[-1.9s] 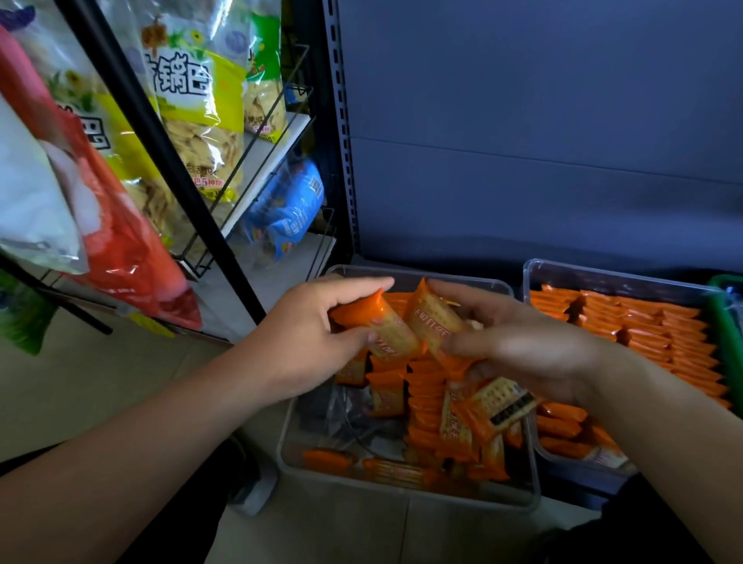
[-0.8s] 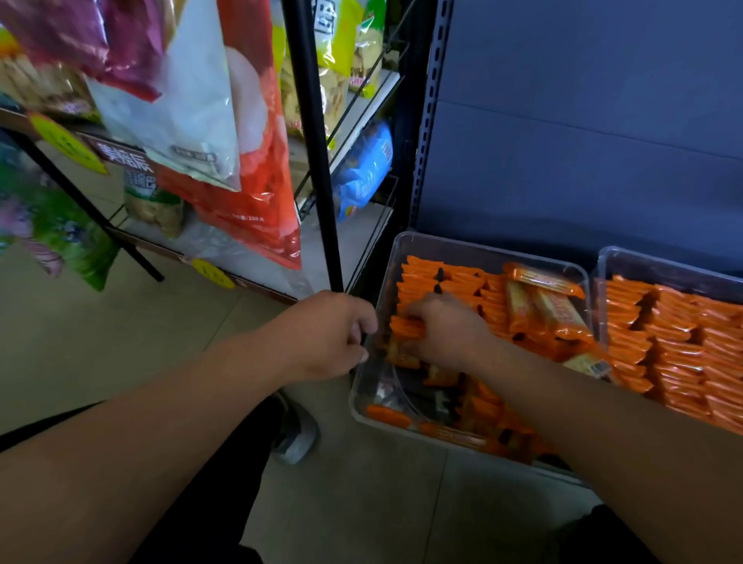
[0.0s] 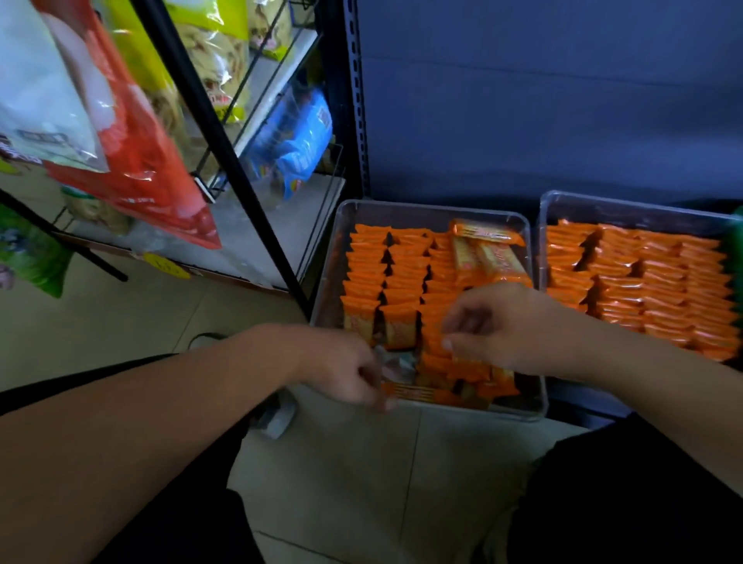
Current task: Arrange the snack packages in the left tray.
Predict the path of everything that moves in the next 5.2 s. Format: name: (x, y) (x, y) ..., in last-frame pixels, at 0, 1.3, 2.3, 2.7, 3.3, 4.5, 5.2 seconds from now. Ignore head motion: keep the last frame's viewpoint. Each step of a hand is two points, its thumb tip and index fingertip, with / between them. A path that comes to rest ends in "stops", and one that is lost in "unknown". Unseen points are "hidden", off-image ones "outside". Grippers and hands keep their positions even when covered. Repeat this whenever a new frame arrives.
orange cracker packet: hidden (406, 320) (388, 284) (352, 295) (357, 329) hidden hidden
orange cracker packet: (418, 394) (474, 306) (467, 301) (451, 304) (401, 327) (400, 332) hidden
orange cracker packet: (468, 337) (468, 337) (468, 337) (468, 337) (468, 337) (468, 337) (427, 324)
left hand: (395, 404)/(377, 396) (391, 323)/(393, 302) (393, 286)/(385, 250) (354, 302)/(351, 280) (344, 312)/(347, 315) (371, 316)/(377, 293) (490, 377)/(478, 302)
right hand: (438, 342)/(441, 337) (486, 314)/(478, 297) (478, 312)/(457, 292) (450, 293)/(447, 270) (404, 324)/(401, 302) (448, 295)/(458, 284) (504, 322)/(494, 271)

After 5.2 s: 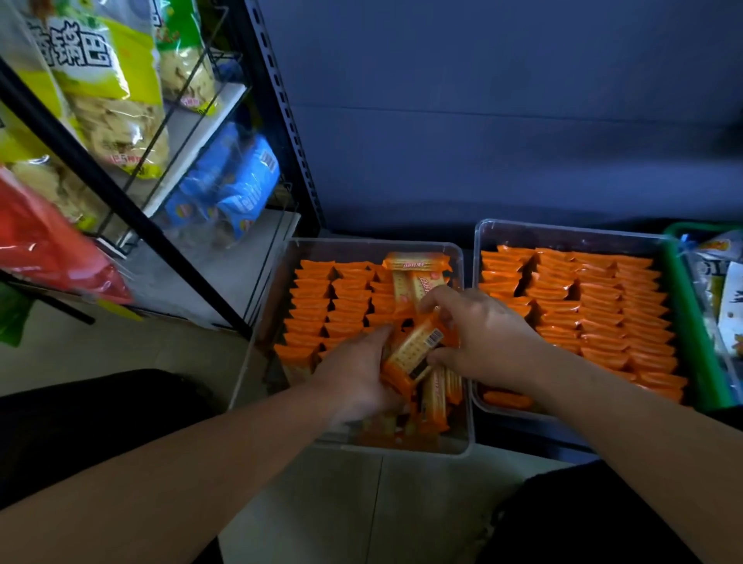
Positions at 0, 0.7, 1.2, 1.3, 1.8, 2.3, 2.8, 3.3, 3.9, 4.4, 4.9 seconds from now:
orange cracker packet: (416, 349) (349, 358) (305, 350) (307, 350) (322, 339) (317, 358) (339, 381) (344, 384) stops
orange cracker packet: (341, 367) (298, 356) (275, 354) (270, 355) (290, 355) (283, 374) (298, 379) stops
orange cracker packet: (416, 263) (416, 263) (416, 263) (416, 263) (416, 263) (416, 263) (416, 263) (416, 263) (386, 246) (274, 281) (268, 315)
orange cracker packet: (428, 286) (428, 286) (428, 286) (428, 286) (428, 286) (428, 286) (428, 286) (429, 290) (431, 294) (431, 301) (403, 300)
left hand: (417, 415)/(411, 336) (302, 342)/(297, 331) (270, 345)/(261, 296) (263, 352)/(259, 301) (287, 348)/(289, 330) (268, 379)/(272, 368) (273, 362)/(283, 366) (361, 292)/(353, 284) (380, 247)/(377, 243) (277, 319)/(279, 273) (277, 349)/(288, 299)
right hand: (429, 357)/(418, 305) (374, 342)/(373, 315) (333, 325)/(332, 316) (334, 325)/(333, 312) (333, 352)/(332, 320) (325, 364)/(321, 343) (344, 379)/(344, 357) (406, 311)/(418, 302) (435, 285)/(443, 274) (421, 302)/(418, 261) (408, 291)/(400, 268)

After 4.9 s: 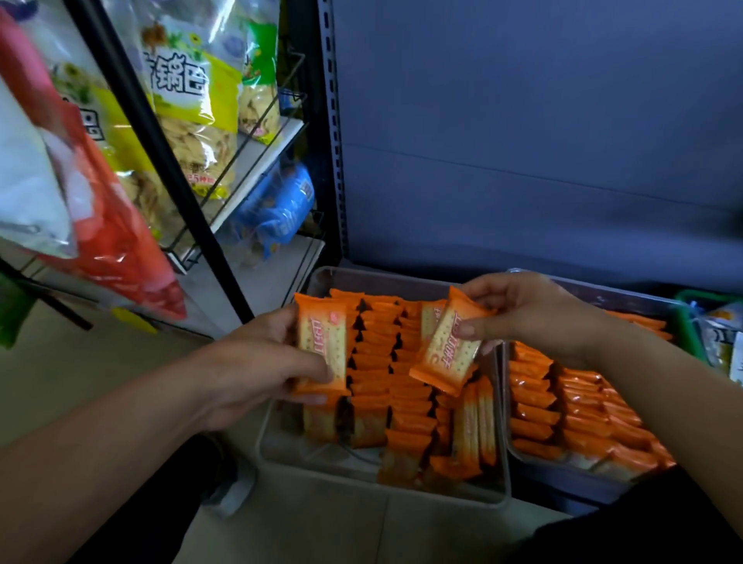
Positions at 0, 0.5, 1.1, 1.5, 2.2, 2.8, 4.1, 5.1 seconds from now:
orange cracker packet: (322, 344) (311, 420) (319, 433) (319, 433) (319, 433) (319, 433) (319, 433) hidden
orange cracker packet: (453, 342) (364, 425) (358, 435) (358, 435) (358, 435) (358, 435) (358, 435) hidden
orange cracker packet: (432, 320) (432, 320) (432, 320) (439, 324) (412, 334) (377, 371) (352, 366) (313, 442)
orange cracker packet: (468, 424) (468, 424) (468, 424) (468, 424) (457, 428) (426, 385) (418, 362) (356, 445)
left hand: (330, 380)/(342, 330) (304, 427)/(298, 416) (317, 396)/(316, 389) (450, 334)/(431, 322) (413, 350)/(414, 341) (365, 397)/(380, 370) (347, 362)/(346, 334) (302, 417)/(302, 427)
right hand: (461, 333)/(451, 310) (361, 423)/(359, 406) (399, 411)/(397, 378) (471, 419)/(465, 372) (447, 422)/(452, 382) (439, 366)/(439, 342) (429, 336)/(422, 333) (362, 439)/(359, 422)

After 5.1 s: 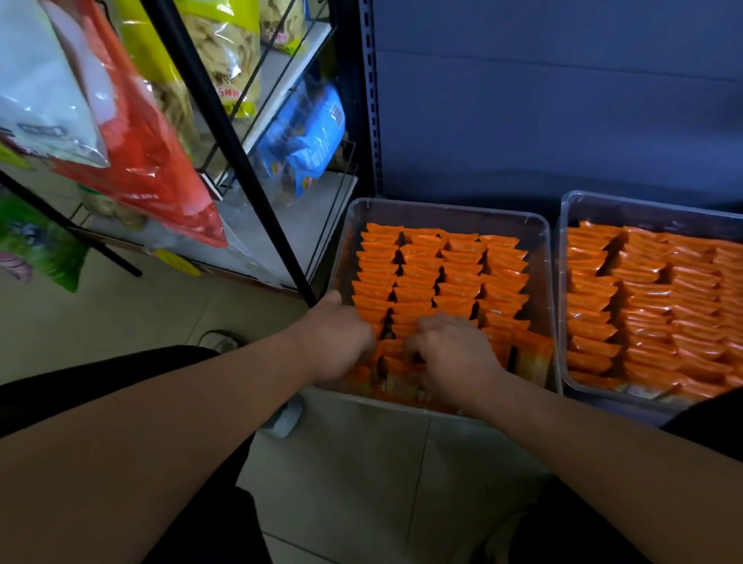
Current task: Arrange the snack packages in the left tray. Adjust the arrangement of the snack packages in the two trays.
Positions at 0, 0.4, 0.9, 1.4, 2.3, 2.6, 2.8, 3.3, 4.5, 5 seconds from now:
orange cracker packet: (531, 357) (531, 357) (553, 316) (572, 330) (438, 312) (427, 328) (396, 344) (409, 380) (351, 381) hidden
orange cracker packet: (490, 407) (490, 407) (497, 412) (503, 387) (506, 395) (506, 395) (506, 395) (494, 391) hidden hidden
left hand: (346, 349)/(347, 357) (463, 341)/(460, 342) (520, 408)/(501, 420) (519, 386)/(507, 357) (418, 337)/(437, 313) (408, 317)/(414, 261) (387, 352)/(403, 338) (405, 372)/(406, 370) (354, 373)/(351, 358) (360, 372)/(369, 326)
right hand: (407, 370)/(403, 354) (516, 318)/(514, 303) (544, 321)/(548, 300) (558, 306)/(567, 293) (456, 287)/(444, 279) (439, 315)/(433, 289) (448, 344)/(446, 322) (486, 383)/(474, 359) (404, 369)/(390, 327) (410, 369)/(402, 329)

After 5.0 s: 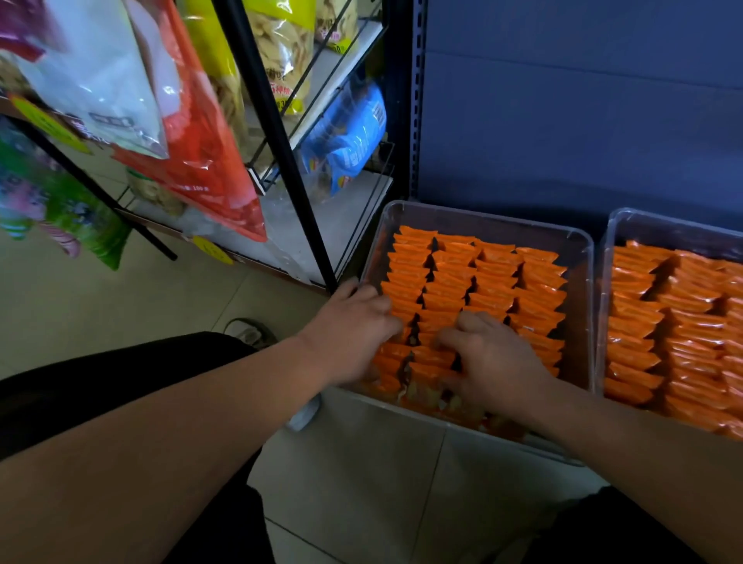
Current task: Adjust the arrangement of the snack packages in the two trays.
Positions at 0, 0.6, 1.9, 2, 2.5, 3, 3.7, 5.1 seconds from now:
left hand: (383, 376)/(395, 331) (375, 363)/(403, 311) outside outside/(740, 403) outside outside outside outside
right hand: (434, 378)/(429, 336) (436, 378)/(430, 312) outside outside outside outside outside outside

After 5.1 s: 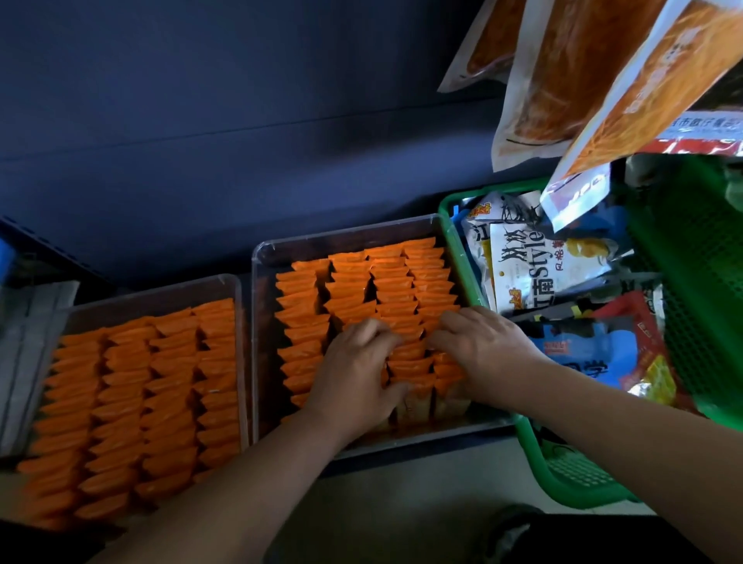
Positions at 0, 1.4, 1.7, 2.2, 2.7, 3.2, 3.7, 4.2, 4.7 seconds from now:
left hand: (413, 386)/(403, 342) (340, 300)/(336, 305) (346, 315)/(351, 307) (341, 298)/(340, 303) (345, 306)/(334, 298) (347, 307)/(345, 309) (342, 282)/(342, 288) (344, 280)/(344, 279) (350, 292)/(346, 274)
right hand: (444, 396)/(422, 343) (370, 304)/(370, 299) (370, 305)/(368, 291) (368, 296)/(362, 287) (355, 292)/(353, 287) (358, 294)/(356, 295) (367, 288)/(365, 275) (364, 285)/(362, 279) (366, 281)/(359, 270)

